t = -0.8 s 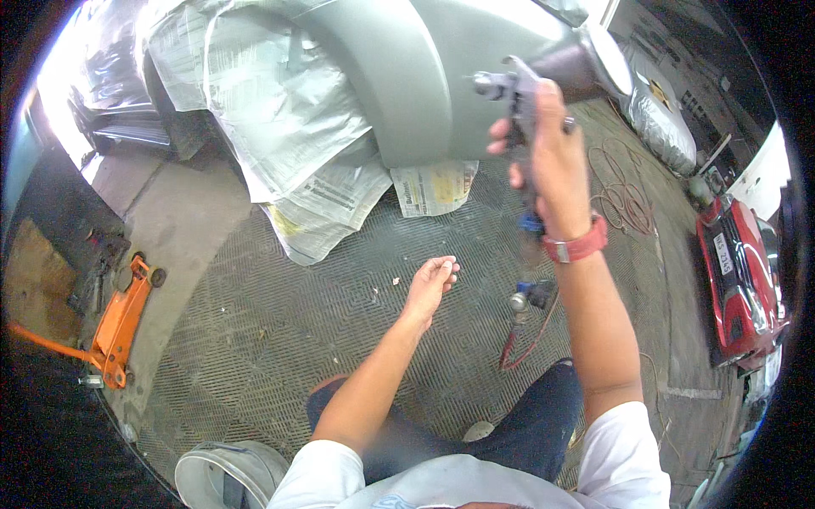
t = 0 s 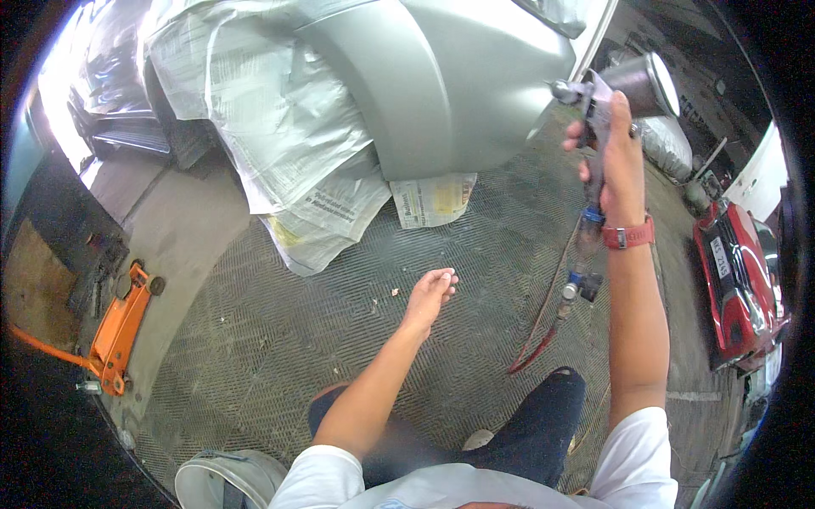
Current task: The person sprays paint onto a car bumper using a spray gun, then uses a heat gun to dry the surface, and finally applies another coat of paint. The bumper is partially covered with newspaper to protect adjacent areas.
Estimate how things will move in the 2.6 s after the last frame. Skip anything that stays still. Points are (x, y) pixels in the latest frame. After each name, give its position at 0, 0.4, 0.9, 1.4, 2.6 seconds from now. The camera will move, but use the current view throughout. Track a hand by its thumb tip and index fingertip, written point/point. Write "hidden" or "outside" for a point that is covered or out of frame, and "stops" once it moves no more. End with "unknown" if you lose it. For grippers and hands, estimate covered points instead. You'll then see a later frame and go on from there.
paint spray gun with metal cup: (601, 104) (631, 103) (375, 42) outside (573, 15)
red air hose: (532, 352) (532, 346) (475, 350) (528, 326) (553, 314)
right hand: (619, 93)/(581, 102) (648, 91)/(613, 99) (371, 8)/(357, 56) outside/(483, 3) outside

